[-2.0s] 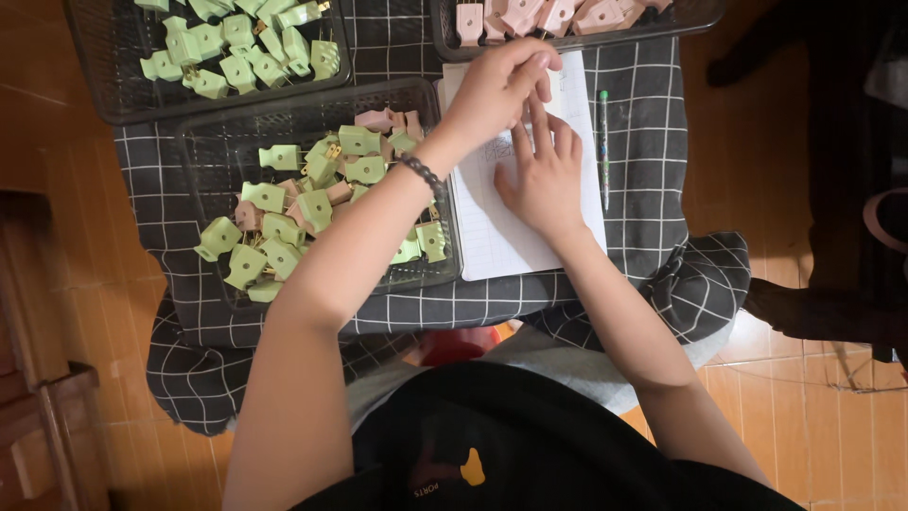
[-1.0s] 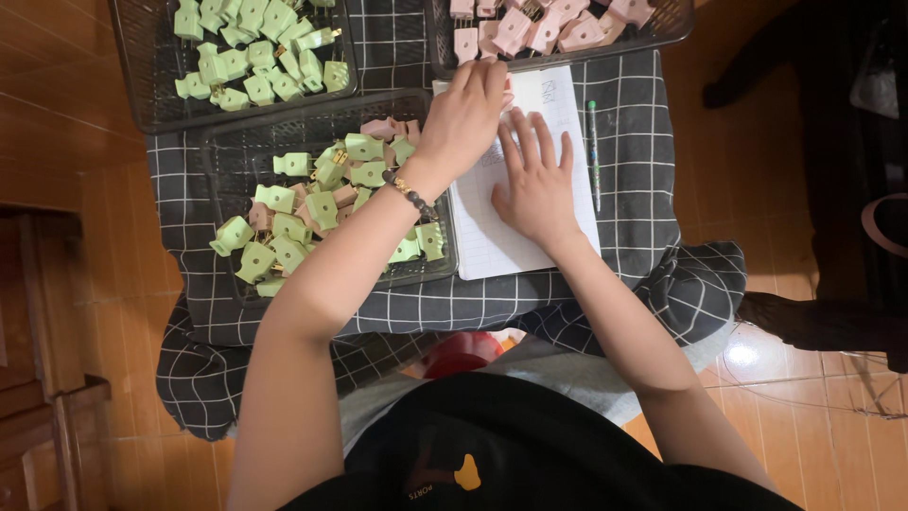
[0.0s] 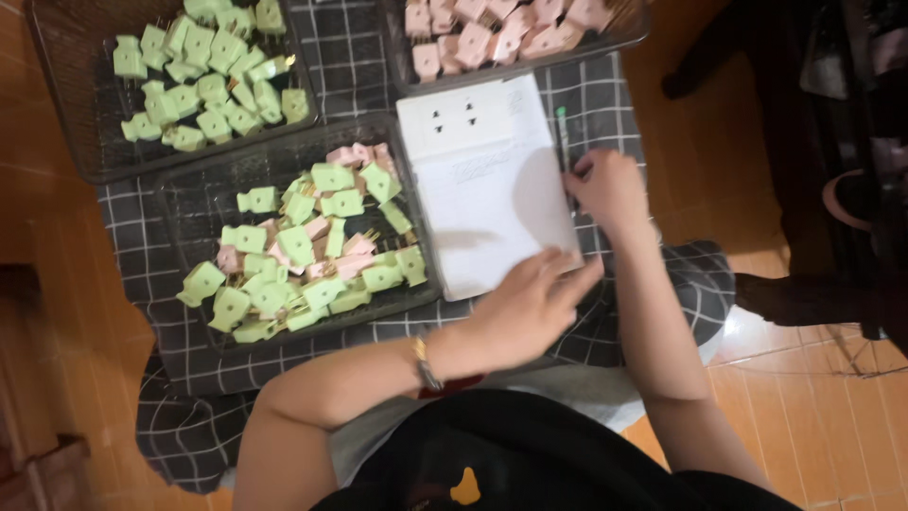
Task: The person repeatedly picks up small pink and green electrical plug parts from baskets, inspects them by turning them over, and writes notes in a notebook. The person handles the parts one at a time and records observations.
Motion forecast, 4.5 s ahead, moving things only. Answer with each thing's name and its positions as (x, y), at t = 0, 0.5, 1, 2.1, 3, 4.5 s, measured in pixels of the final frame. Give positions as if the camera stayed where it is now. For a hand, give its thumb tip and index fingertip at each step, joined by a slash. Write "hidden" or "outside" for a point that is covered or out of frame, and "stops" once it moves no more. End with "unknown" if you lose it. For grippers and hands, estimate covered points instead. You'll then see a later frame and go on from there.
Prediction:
pen with green end: (566, 158) (629, 160) (571, 181) (558, 172) (564, 144) (564, 144)
left hand: (579, 311)/(606, 259) (526, 315)/(559, 295) (524, 319)/(554, 294) (527, 318)/(554, 291) (420, 288)/(443, 247) (200, 213)/(200, 209)
right hand: (566, 180)/(578, 177) (593, 154)/(603, 166) (511, 155)/(514, 161) (518, 138)/(525, 154) (558, 168)/(585, 177) (588, 156)/(599, 163)

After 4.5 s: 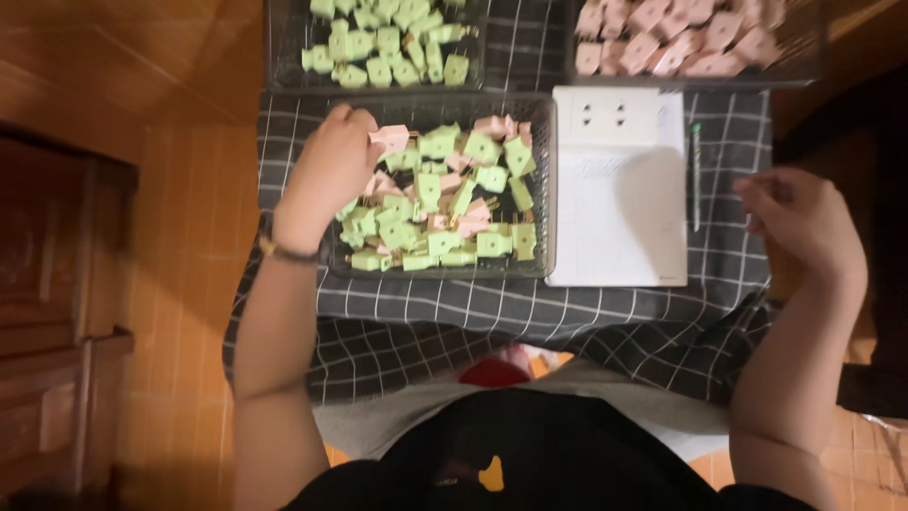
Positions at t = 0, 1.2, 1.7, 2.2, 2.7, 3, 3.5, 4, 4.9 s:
pink electrical plug: (389, 139) (666, 124) (634, 135) (655, 130) (638, 129) (626, 105) (627, 133) (625, 139) (632, 129)
left hand: (378, 145)/(375, 141) (620, 148)/(630, 82) (609, 139)/(629, 81) (621, 144)/(623, 81) (638, 155)/(650, 84) (621, 129)/(631, 58) (624, 154)/(622, 74) (623, 189)/(604, 127) (616, 169)/(605, 87)
right hand: (738, 185)/(742, 196) (678, 173)/(706, 91) (642, 180)/(653, 130) (650, 169)/(705, 105) (638, 149)/(663, 86) (644, 145)/(677, 69) (654, 153)/(660, 107) (650, 146)/(660, 136) (651, 154)/(656, 98)

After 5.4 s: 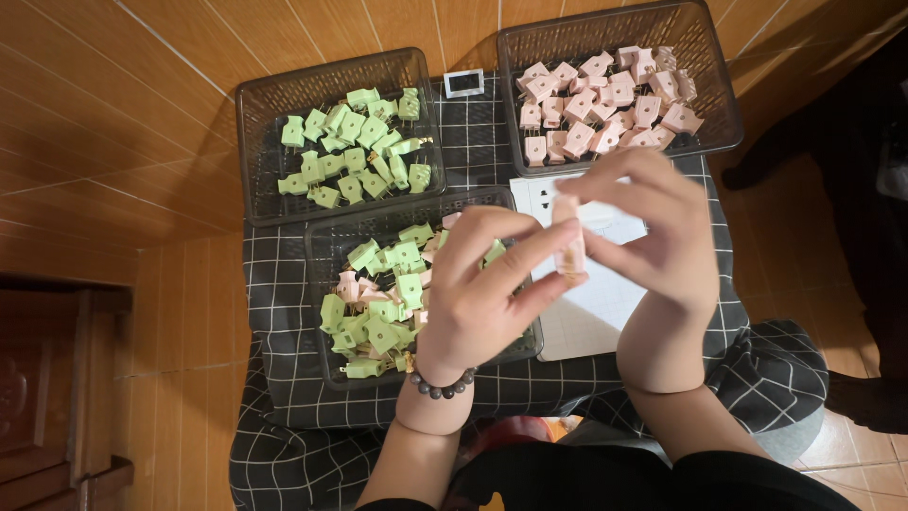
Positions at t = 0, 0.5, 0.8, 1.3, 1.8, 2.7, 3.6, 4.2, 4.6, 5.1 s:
pink electrical plug: (569, 238) (580, 239) (574, 236) (569, 228) (588, 246) (590, 241) (572, 257) (581, 256) (570, 250) (564, 259)
left hand: (581, 271)/(567, 224) (558, 270)/(539, 215) (539, 249)/(544, 223) (564, 263)/(542, 224) (559, 274)/(549, 218) (555, 268)/(540, 238) (551, 248)/(556, 213) (556, 287)/(545, 219) (540, 256)/(541, 232) (578, 304)/(556, 247)
right hand: (565, 230)/(561, 194) (610, 244)/(612, 210) (594, 244)/(608, 217) (588, 231)/(582, 185) (620, 271)/(632, 216) (622, 229)/(620, 194) (574, 310)/(595, 259) (608, 286)/(619, 236) (584, 281)/(614, 246) (586, 235)/(565, 214)

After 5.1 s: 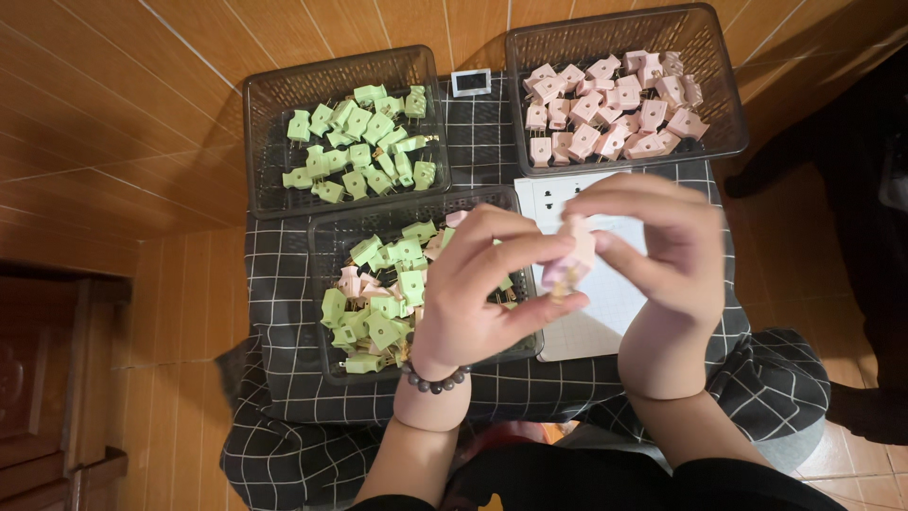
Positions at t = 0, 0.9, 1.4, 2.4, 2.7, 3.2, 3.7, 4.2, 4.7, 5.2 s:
pink electrical plug: (570, 255) (588, 202) (550, 181) (563, 197) (567, 202) (580, 183) hidden hidden hidden hidden
left hand: (583, 301)/(563, 242) (593, 211)/(591, 182) (548, 190)/(541, 177) unknown
right hand: (593, 233)/(572, 212) (579, 259)/(582, 227) (565, 278)/(568, 233) (548, 278)/(561, 215) (551, 286)/(563, 224) (558, 289)/(565, 239) (559, 286)/(566, 236) (559, 291)/(568, 245) (655, 243)/(661, 234) (663, 251)/(669, 251)

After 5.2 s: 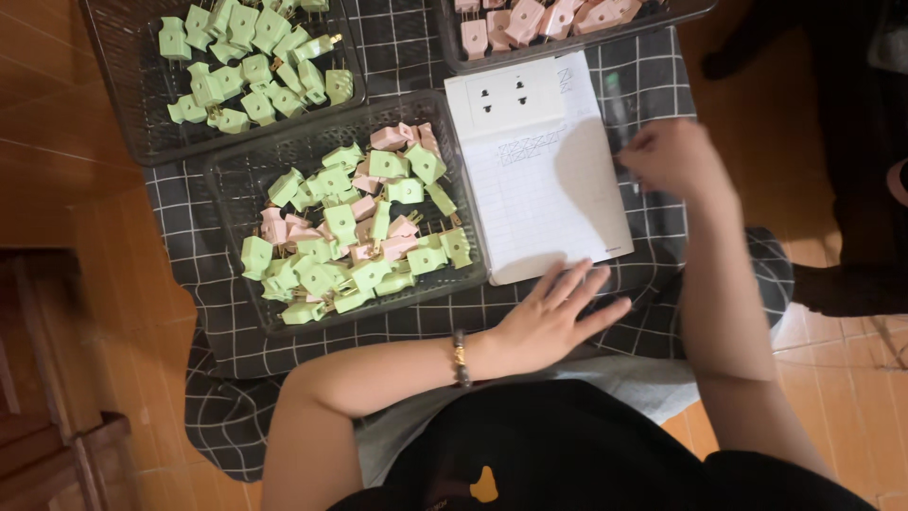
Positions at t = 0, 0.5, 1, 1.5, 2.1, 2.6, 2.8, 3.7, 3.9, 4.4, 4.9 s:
pen with green end: (623, 131) (653, 165) (610, 178) (618, 186) (614, 172) (618, 172) (639, 163) (619, 124) (613, 113) stops
pink electrical plug: hidden hidden hidden hidden hidden hidden hidden hidden hidden (386, 204) (442, 206)
left hand: (574, 318)/(630, 302) (554, 298)/(595, 283) (551, 302)/(590, 279) (554, 302)/(590, 278) (557, 304)/(590, 279) (558, 300)/(589, 277) (559, 301)/(591, 280) (380, 223)/(392, 203) (348, 213)/(363, 207) (391, 222)/(364, 168) (415, 239)/(393, 180)
right hand: (624, 160)/(631, 159) (621, 154)/(606, 136) (564, 140)/(565, 146) (568, 132)/(574, 147) (567, 128)/(574, 147) (580, 132)/(584, 147) (581, 123)/(583, 130) (600, 144)/(628, 153) (597, 154)/(624, 163) (484, 256)/(504, 196) (468, 238)/(470, 173)

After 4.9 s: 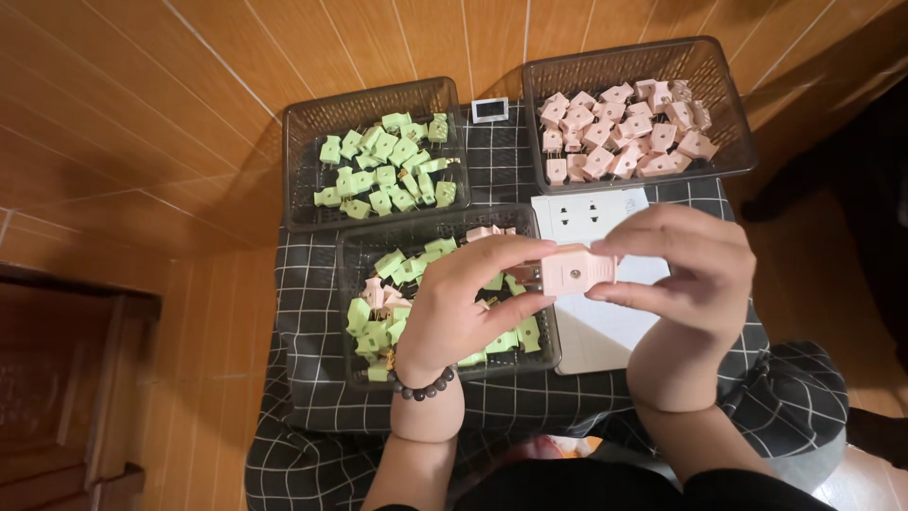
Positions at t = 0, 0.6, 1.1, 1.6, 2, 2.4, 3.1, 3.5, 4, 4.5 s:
pink electrical plug: (576, 271) (565, 260) (546, 245) (561, 237) (554, 233) (559, 237) (574, 223) (570, 243) (578, 231) (556, 230)
left hand: (549, 294)/(549, 248) (537, 277)/(536, 242) (524, 248)/(532, 211) (541, 257)/(530, 214) (535, 247)/(527, 206) (547, 267)/(527, 215) (557, 244)/(555, 207) (551, 244)/(554, 215) (580, 270)/(558, 210) (540, 245)/(529, 205)
right hand: (590, 298)/(599, 251) (590, 292)/(591, 242) (568, 281)/(563, 254) (587, 247)/(580, 211) (582, 261)/(579, 228) (589, 255)/(577, 213) (591, 224)/(585, 193) (577, 259)/(577, 250) (592, 238)/(609, 231) (581, 254)/(592, 211)

